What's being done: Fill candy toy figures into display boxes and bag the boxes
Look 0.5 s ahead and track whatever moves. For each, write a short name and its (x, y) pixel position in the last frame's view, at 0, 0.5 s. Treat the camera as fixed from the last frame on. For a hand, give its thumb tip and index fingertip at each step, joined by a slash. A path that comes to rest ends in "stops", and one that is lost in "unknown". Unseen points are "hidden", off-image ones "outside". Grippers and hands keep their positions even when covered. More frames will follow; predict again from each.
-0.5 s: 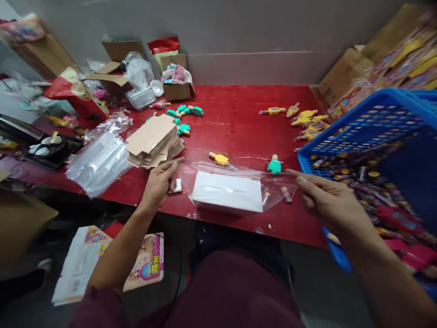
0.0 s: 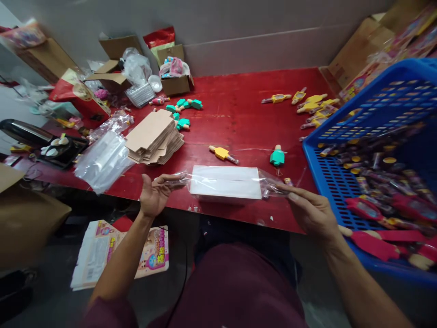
left hand: (150, 172)/(178, 178) (187, 204)/(183, 192)
right hand: (286, 194)/(279, 187) (283, 200)/(276, 201)

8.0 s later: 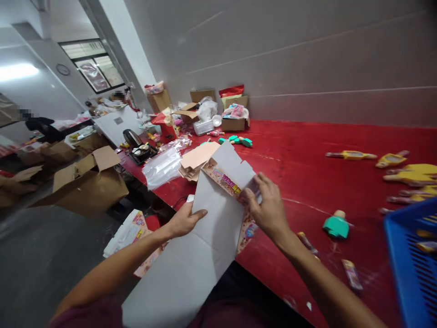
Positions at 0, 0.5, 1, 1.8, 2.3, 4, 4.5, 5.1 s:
printed display box with tall grey-backed panel: (201, 237) (205, 223) (229, 251) (220, 255) (219, 266) (265, 189) (258, 169) (258, 169)
brown cardboard insert: (200, 153) (200, 153) (200, 153) (200, 153) (200, 153) (200, 153) (202, 154) (183, 186)
left hand: (209, 211)/(209, 207) (186, 217)/(190, 211) (190, 252)/(196, 235) (200, 242)/(198, 238) (205, 241)/(198, 251) (250, 239)/(256, 228) (202, 167)/(198, 159) (166, 200)/(172, 194)
right hand: (246, 187)/(250, 177) (251, 202)/(256, 220) (232, 243)/(243, 266) (244, 282)/(242, 273) (237, 270)/(235, 259) (275, 213)/(278, 209) (275, 216)/(291, 208) (244, 228)/(243, 223)

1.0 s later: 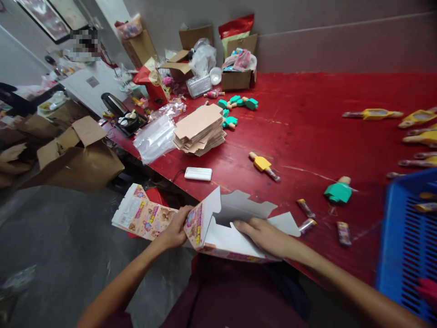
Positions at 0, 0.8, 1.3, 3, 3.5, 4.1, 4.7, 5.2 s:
printed display box with tall grey-backed panel: (232, 232) (223, 241) (223, 250) (272, 160) (270, 139) stops
brown cardboard insert: (199, 120) (199, 120) (199, 120) (199, 120) (197, 123) (177, 162) (221, 207) (237, 223)
left hand: (190, 228)/(195, 210) (200, 221)/(198, 216) (205, 221)/(199, 229) (248, 208)/(255, 198) (197, 138)/(192, 129) (158, 179)/(165, 172) (189, 205)/(185, 200) (212, 208)/(209, 199)
right hand: (233, 219)/(244, 239) (246, 255)/(243, 246) (238, 241)/(235, 229) (277, 184)/(280, 179) (277, 187)/(295, 178) (247, 204)/(245, 198) (243, 210)/(248, 209) (257, 219)/(252, 217)

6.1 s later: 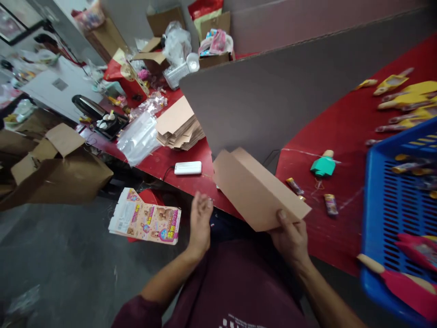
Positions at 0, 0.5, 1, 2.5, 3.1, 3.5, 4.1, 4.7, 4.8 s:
brown cardboard insert: (259, 190) (215, 197) (237, 213) (248, 183) (240, 176) (245, 175) stops
pink popsicle-shaped toy: hidden hidden hidden (431, 246) (431, 246) (431, 246) (431, 246) (263, 203) (263, 202)
left hand: (210, 198)/(204, 188) (203, 194)/(210, 190) (215, 209)/(211, 194) (237, 179)/(233, 168) (241, 182)/(245, 172) (248, 186)/(250, 171) (297, 208)/(297, 209) (285, 217)/(277, 195) (282, 209)/(274, 197)
right hand: (272, 209)/(266, 197) (237, 212)/(255, 197) (263, 218)/(267, 200) (270, 179)/(263, 173) (246, 184)/(247, 173) (291, 199)/(290, 189) (350, 232)/(343, 213) outside outside

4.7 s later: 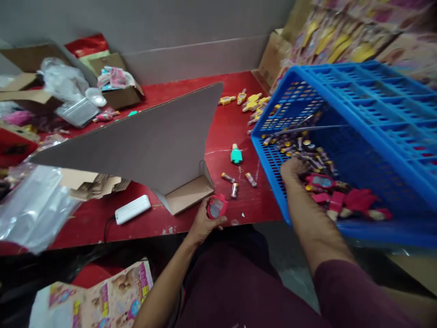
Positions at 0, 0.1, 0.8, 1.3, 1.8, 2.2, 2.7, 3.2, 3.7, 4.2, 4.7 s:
pink popsicle-shaped toy: (216, 207) (216, 206) (214, 232) (218, 242) (218, 242) (221, 244) (219, 247) (219, 248) (215, 232) (195, 207) (198, 208)
candy tube with yellow cap: hidden hidden (226, 229) (230, 238) (231, 237) (234, 238) (232, 244) (225, 243) (226, 229) (215, 201) (212, 203)
pink popsicle-shaped toy: hidden hidden (288, 188) (288, 188) (288, 188) (288, 188) (288, 188) (288, 188) (288, 188) (254, 191) (226, 194)
left hand: (228, 215)/(218, 198) (223, 210)/(217, 200) (223, 241)/(213, 236) (226, 251)/(217, 244) (227, 250)/(219, 241) (228, 252)/(220, 242) (229, 257)/(218, 248) (220, 255)/(215, 242) (222, 240)/(216, 233) (221, 214)/(218, 202) (237, 201)/(233, 189)
right hand: (294, 159)/(293, 156) (286, 160)/(288, 156) (229, 231)/(224, 228) (234, 242)/(225, 236) (234, 242)/(227, 237) (231, 239)/(231, 243) (233, 250)/(227, 241) (222, 241)/(230, 251) (226, 227)/(225, 224) (291, 181)/(289, 173) (258, 166)/(257, 166)

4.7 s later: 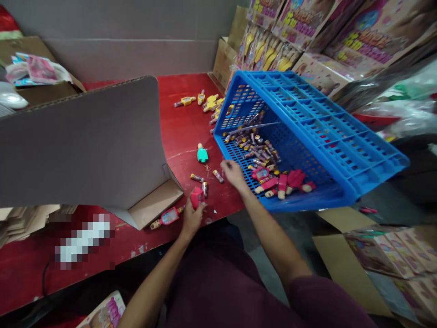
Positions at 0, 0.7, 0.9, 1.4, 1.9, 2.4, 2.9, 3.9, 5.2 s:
pink popsicle-shaped toy: (197, 196) (187, 224) (190, 234) (192, 253) (195, 260) (202, 254) (195, 246) (187, 212) (185, 214)
candy tube with yellow cap: hidden (202, 204) (200, 222) (200, 245) (204, 252) (209, 244) (205, 237) (203, 203) (197, 208)
pink popsicle-shaped toy: (261, 173) (261, 173) (261, 173) (261, 173) (261, 173) (261, 173) (261, 173) (268, 179) (184, 228)
left hand: (207, 201)/(202, 190) (197, 227)/(194, 214) (200, 238)/(198, 222) (201, 258)/(201, 245) (207, 268)/(206, 258) (207, 258)/(208, 242) (198, 253)/(199, 234) (200, 213)/(196, 201) (202, 230)/(198, 218)
right hand: (222, 164)/(221, 164) (203, 204)/(198, 200) (202, 227)/(199, 223) (206, 246)/(200, 242) (208, 256)/(202, 251) (211, 249)/(208, 246) (202, 243)/(205, 242) (252, 172)/(265, 165) (207, 218)/(200, 211)

